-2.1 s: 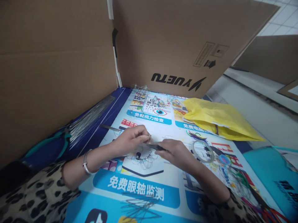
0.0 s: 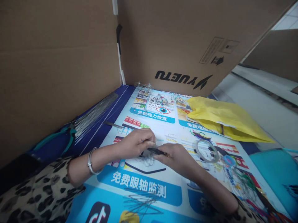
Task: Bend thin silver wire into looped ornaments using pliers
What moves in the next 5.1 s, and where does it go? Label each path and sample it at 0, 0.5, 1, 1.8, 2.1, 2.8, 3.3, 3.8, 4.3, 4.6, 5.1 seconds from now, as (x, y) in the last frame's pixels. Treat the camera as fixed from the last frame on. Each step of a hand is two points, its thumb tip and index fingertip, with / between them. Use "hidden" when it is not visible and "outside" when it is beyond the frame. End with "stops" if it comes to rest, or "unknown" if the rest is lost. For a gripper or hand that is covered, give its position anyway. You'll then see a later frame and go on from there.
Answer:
dark needle-nose pliers: (157, 151) (165, 146) (163, 148) (162, 147) (161, 149) (165, 143) stops
looped silver wire ornament: (148, 157) (150, 153) (149, 154) (148, 154) (149, 154) (149, 152) (149, 152) (149, 153) (149, 151) (148, 152) (148, 155)
left hand: (155, 143)/(153, 148) (151, 139)/(149, 144) (152, 141)/(150, 146) (149, 139)/(150, 142) (150, 140)/(152, 144) (141, 141)/(142, 143) (143, 150)/(143, 149) (139, 145)/(141, 148) (140, 146)/(140, 150) (140, 147)/(140, 150) (140, 149)/(139, 152)
right hand: (155, 156)/(160, 161) (165, 150)/(166, 151) (161, 151)/(162, 152) (161, 150)/(164, 154) (160, 152)/(162, 155) (163, 146)/(168, 151) stops

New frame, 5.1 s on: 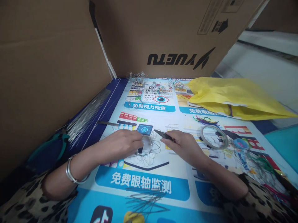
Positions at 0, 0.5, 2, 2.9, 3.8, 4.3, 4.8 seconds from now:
dark needle-nose pliers: (165, 136) (164, 136) (160, 142) (160, 142) (160, 143) (160, 143) (159, 146)
looped silver wire ornament: (148, 151) (148, 152) (148, 158) stops
left hand: (138, 146)/(138, 148) (137, 148)/(137, 150) (137, 157)/(139, 157) (137, 157)/(140, 157) (136, 166)/(139, 166) (136, 162)/(137, 162) (131, 157)/(137, 155)
right hand: (162, 139)/(169, 144) (162, 140)/(168, 144) (158, 146)/(164, 149) (159, 145)/(163, 149) (159, 146)/(163, 149) (159, 147)/(163, 150) (158, 150)/(161, 152)

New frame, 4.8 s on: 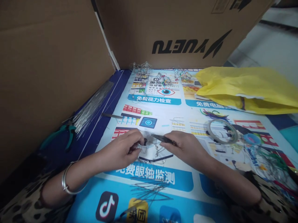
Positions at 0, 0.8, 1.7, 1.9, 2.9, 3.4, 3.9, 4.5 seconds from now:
left hand: (135, 149)/(141, 147) (134, 147)/(142, 146) (136, 150)/(138, 153) (139, 149)/(138, 152) (140, 145)/(144, 149) (142, 139)/(148, 145) (150, 143)/(149, 147) (148, 141)/(148, 144)

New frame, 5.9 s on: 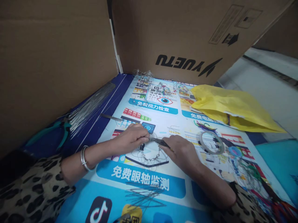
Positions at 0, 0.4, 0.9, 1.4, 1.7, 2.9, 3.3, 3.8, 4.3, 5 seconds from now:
dark needle-nose pliers: (162, 142) (162, 142) (162, 143) (161, 143) (159, 143) (157, 144) (157, 146) (158, 144) (157, 144) (159, 141)

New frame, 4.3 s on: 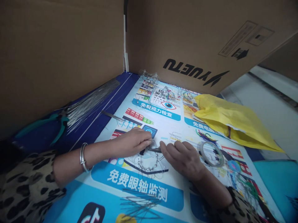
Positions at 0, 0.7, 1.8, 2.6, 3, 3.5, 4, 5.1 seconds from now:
left hand: (153, 141)/(146, 146) (148, 143)/(151, 145) (153, 147)/(149, 151) (152, 147)/(149, 150) (153, 146)/(149, 151) (153, 149)/(149, 153) (154, 149)/(150, 152) (154, 149)/(147, 153)
right hand: (167, 150)/(161, 144) (161, 150)/(165, 151) (168, 157)/(172, 152) (168, 154)/(168, 156) (167, 154)/(167, 157) (168, 154)/(167, 156) (167, 153)/(165, 154) (167, 154)/(166, 158)

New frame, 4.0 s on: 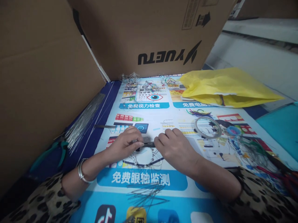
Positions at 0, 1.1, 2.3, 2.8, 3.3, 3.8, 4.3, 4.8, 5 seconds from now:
left hand: (144, 142)/(142, 147) (144, 142)/(141, 148) (139, 144)/(140, 145) (138, 143)/(138, 144) (138, 143)/(136, 147) (137, 143)/(135, 149) (138, 145)/(138, 147) stops

